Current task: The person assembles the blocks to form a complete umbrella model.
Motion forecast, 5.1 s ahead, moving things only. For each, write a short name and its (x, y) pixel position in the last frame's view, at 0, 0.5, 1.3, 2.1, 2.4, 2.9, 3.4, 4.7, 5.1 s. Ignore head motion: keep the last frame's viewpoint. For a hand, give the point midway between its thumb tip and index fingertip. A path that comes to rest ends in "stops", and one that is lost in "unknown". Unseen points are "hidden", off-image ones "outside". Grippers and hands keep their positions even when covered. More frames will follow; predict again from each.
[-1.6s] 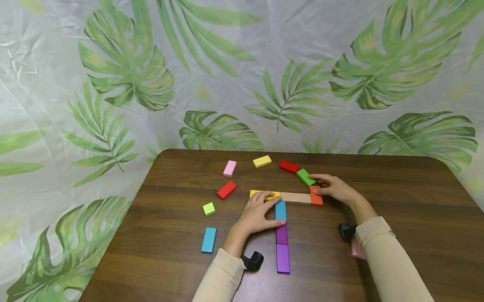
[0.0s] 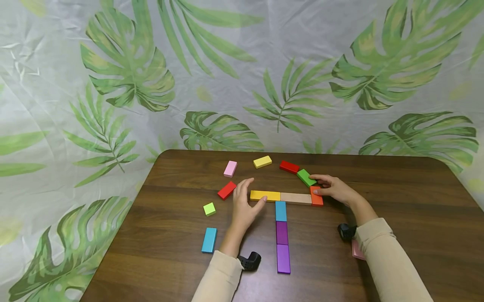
red block: (227, 190) (227, 190) (228, 190) (232, 190) (235, 191) (239, 191) (241, 190) (246, 190) (246, 190)
left hand: (263, 187) (248, 184) (232, 188) (236, 189) (239, 191) (242, 190) (244, 190) (249, 190) (249, 190)

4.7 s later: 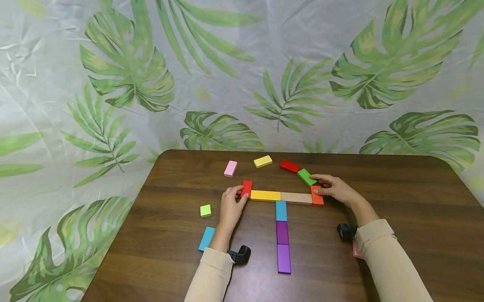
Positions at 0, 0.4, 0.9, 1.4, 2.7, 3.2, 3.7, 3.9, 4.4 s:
left hand: (249, 190) (249, 190) (249, 190) (249, 191) (233, 177) stops

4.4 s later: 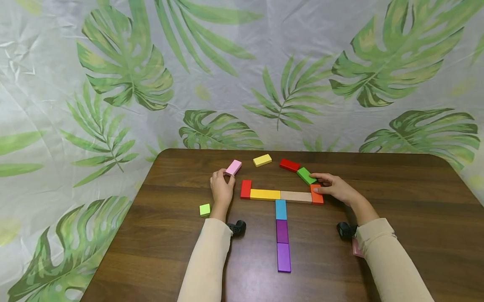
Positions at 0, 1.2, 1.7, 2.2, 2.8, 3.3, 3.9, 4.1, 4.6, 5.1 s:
light pink block: (234, 168) (244, 170) (249, 171) (251, 171) (254, 171) (255, 172) stops
left hand: (233, 173) (242, 172) (247, 172) (250, 173) (252, 174) (253, 175) (253, 175) (253, 175) (252, 165) (258, 158)

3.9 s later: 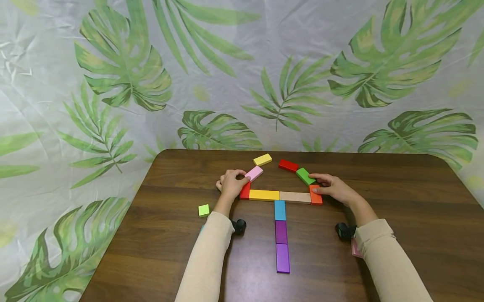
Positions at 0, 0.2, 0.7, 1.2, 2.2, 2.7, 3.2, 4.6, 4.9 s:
left hand: (251, 176) (251, 175) (250, 166) (257, 158) (263, 163) (267, 165) stops

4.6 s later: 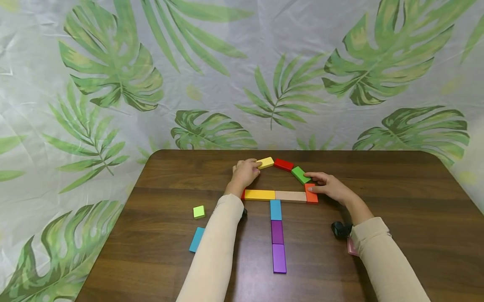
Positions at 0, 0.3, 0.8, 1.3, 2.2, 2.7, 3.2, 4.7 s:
left hand: (264, 167) (264, 167) (263, 167) (264, 164) (253, 152) (233, 174) (215, 205) (206, 233)

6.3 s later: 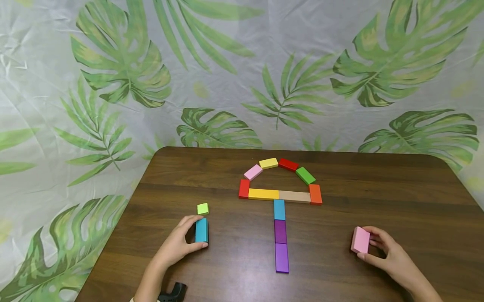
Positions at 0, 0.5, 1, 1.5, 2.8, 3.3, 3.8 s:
teal blue block: (202, 231) (202, 227) (209, 228) (214, 232) (238, 255) (244, 267) (247, 273)
pink block: (361, 240) (364, 237) (363, 237) (356, 241) (313, 276) (299, 284) (290, 289)
left hand: (210, 228) (210, 224) (216, 226) (222, 230) (246, 252) (252, 264) (254, 271)
right hand: (363, 239) (366, 237) (366, 237) (359, 242) (315, 274) (303, 284) (292, 289)

